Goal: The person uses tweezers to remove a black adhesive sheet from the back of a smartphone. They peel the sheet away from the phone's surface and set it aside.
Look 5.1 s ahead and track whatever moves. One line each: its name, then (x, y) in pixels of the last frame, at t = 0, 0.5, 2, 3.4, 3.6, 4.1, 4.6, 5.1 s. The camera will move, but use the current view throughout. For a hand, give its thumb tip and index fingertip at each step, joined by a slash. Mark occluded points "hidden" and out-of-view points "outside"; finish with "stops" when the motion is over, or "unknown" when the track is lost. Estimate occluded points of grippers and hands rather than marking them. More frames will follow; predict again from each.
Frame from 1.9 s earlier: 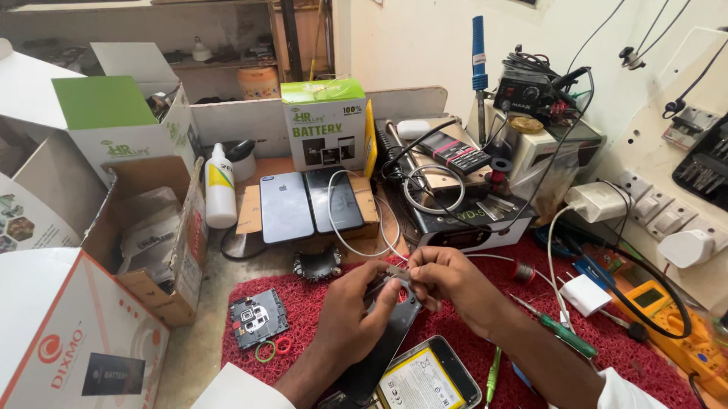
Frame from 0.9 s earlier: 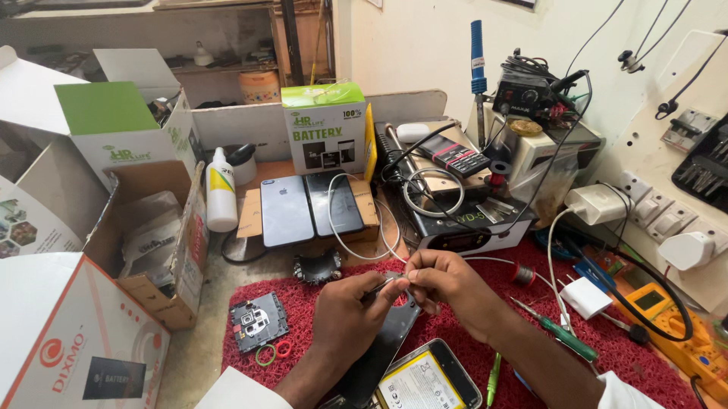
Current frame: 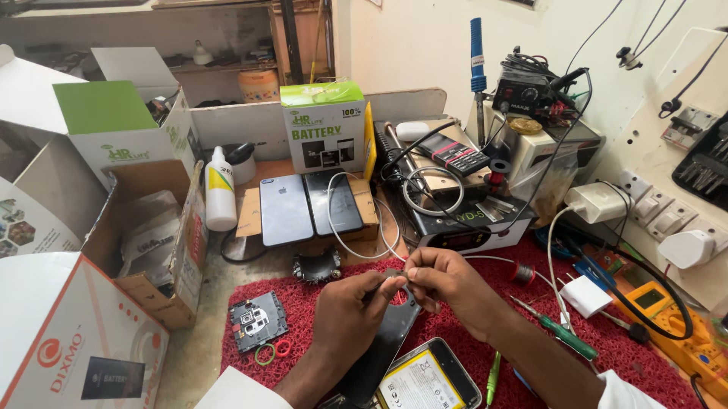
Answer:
small thin grey strip: (395, 274) (396, 272) (400, 259) (422, 236) (408, 251) (389, 271) stops
left hand: (401, 282)/(386, 293) (402, 281)/(389, 291) (402, 290)/(397, 280) (386, 279)/(383, 270) (386, 278)/(383, 268) (387, 283)/(384, 267) (393, 283)/(392, 273) (392, 282)/(392, 278)
right hand: (411, 271)/(410, 281) (413, 268)/(413, 277) (410, 261)/(407, 263) (436, 240)/(433, 245) (425, 251)/(422, 259) (406, 269)/(405, 280) stops

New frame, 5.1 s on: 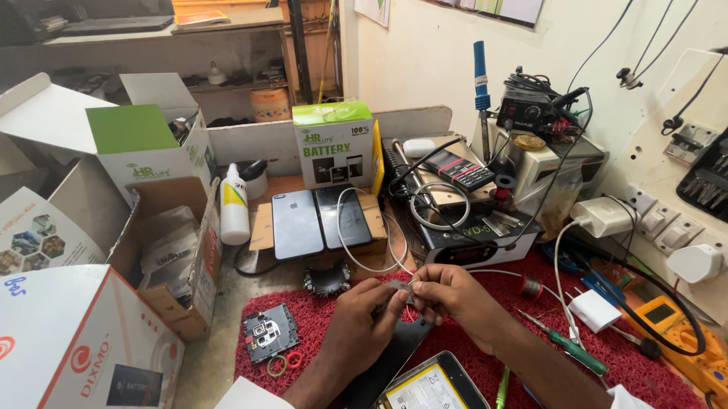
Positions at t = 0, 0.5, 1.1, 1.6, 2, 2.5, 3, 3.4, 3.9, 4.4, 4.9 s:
metal tweezers: (383, 302) (382, 304) (381, 303) (382, 303) (386, 297) (384, 297) (381, 302) (386, 291) (385, 291) (378, 283) (386, 287)
small thin grey strip: (402, 286) (403, 285) (399, 290) (406, 280) (411, 270) (406, 278) (402, 293) (415, 275) (411, 273) (411, 263) (408, 274)
left hand: (404, 296)/(403, 292) (404, 295)/(404, 291) (405, 298)/(401, 294) (407, 295)/(395, 309) (397, 295)/(396, 295) (398, 293)/(396, 286) (396, 295)/(391, 292) (395, 291)/(392, 291) (384, 286)/(383, 275) (381, 286)/(384, 281) (399, 291)/(393, 288)
right hand: (415, 286)/(416, 297) (417, 284)/(416, 296) (413, 291)/(414, 300) (421, 280)/(420, 290) (427, 274)/(426, 281) (422, 282)/(421, 290) (416, 284)/(415, 294) (431, 264)/(430, 272) (426, 270)/(422, 277) (425, 260)/(422, 265) (425, 268)/(425, 271)

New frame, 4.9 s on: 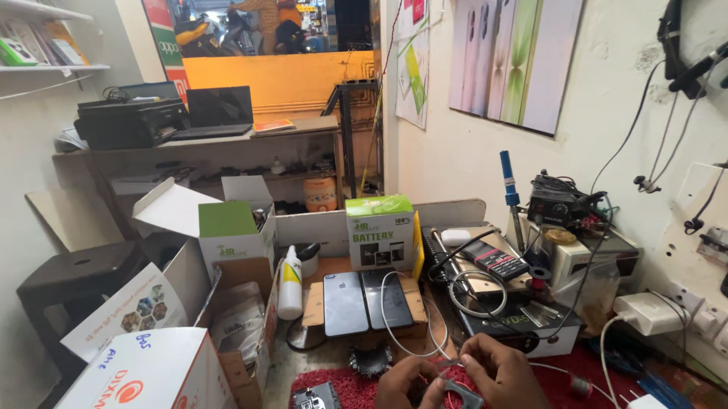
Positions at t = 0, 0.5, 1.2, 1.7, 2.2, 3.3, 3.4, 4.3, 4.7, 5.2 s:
metal tweezers: (430, 375) (427, 387) (425, 379) (424, 381) (427, 385) (433, 378) (432, 378) (448, 387) (463, 379) (468, 361)
left hand: (442, 380)/(437, 376) (454, 388)/(441, 371) (443, 386)/(435, 369) (435, 377)/(433, 374) (440, 383)/(437, 372) (442, 376)/(436, 369) (440, 376)/(435, 371) (445, 391)/(440, 385) (432, 387)/(423, 380) outside/(430, 372)
right hand: (467, 359)/(467, 361) (452, 388)/(453, 384) (467, 373)/(468, 369) (519, 321)/(521, 317) (504, 335)/(507, 328) (446, 395)/(435, 378) (446, 393)/(436, 385) (457, 397)/(451, 381) (470, 388)/(466, 379) (471, 371)/(468, 358)

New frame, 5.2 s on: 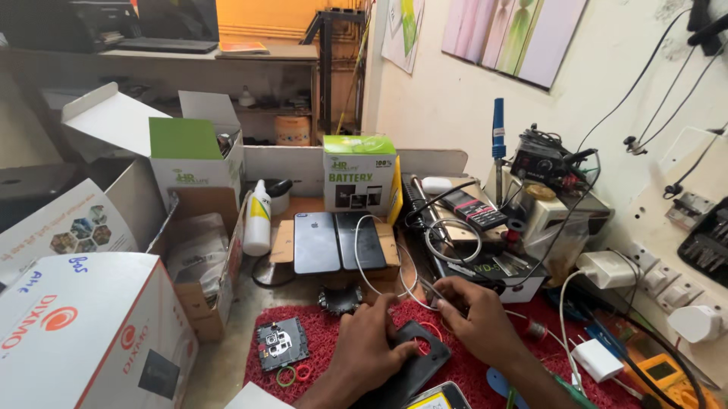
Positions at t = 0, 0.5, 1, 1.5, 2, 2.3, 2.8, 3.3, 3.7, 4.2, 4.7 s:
metal tweezers: (436, 293) (429, 305) (435, 313) (439, 318) (448, 257) (457, 272) (415, 297) (413, 305) (396, 329) (371, 353) (368, 358)
black phone back cover: (404, 369) (404, 369) (398, 369) (399, 376) (377, 294) (368, 297) (339, 298) (330, 295) (326, 303) (331, 310) (335, 308)
left hand: (419, 352)/(397, 303) (437, 375)/(396, 294) (414, 335)/(403, 290) (396, 311)/(396, 289) (308, 270)/(296, 255) (355, 299)/(364, 284) (337, 293)/(346, 295) (330, 289)/(345, 298) (319, 285)/(348, 297) (326, 288)/(352, 300) (328, 289)/(354, 299)
right hand: (438, 302)/(436, 291) (431, 314)/(432, 305) (425, 334)/(430, 331) (424, 354)/(426, 333) (423, 257)/(428, 263) (424, 273)/(428, 272) (408, 305)/(411, 278) (409, 312)/(407, 301) (400, 338)/(389, 328) (379, 363)/(371, 352) (373, 369)/(365, 355)

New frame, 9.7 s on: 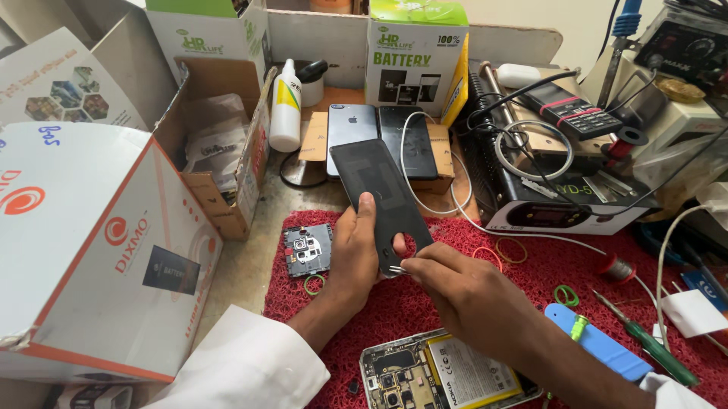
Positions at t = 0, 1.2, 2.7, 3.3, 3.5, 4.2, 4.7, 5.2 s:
right hand: (420, 283)/(405, 266) (419, 281)/(408, 268) (416, 282)/(409, 272) (416, 288)/(411, 274) (415, 283)/(408, 269) (418, 272)/(420, 262) (421, 273)/(411, 257) (422, 288)/(417, 273)

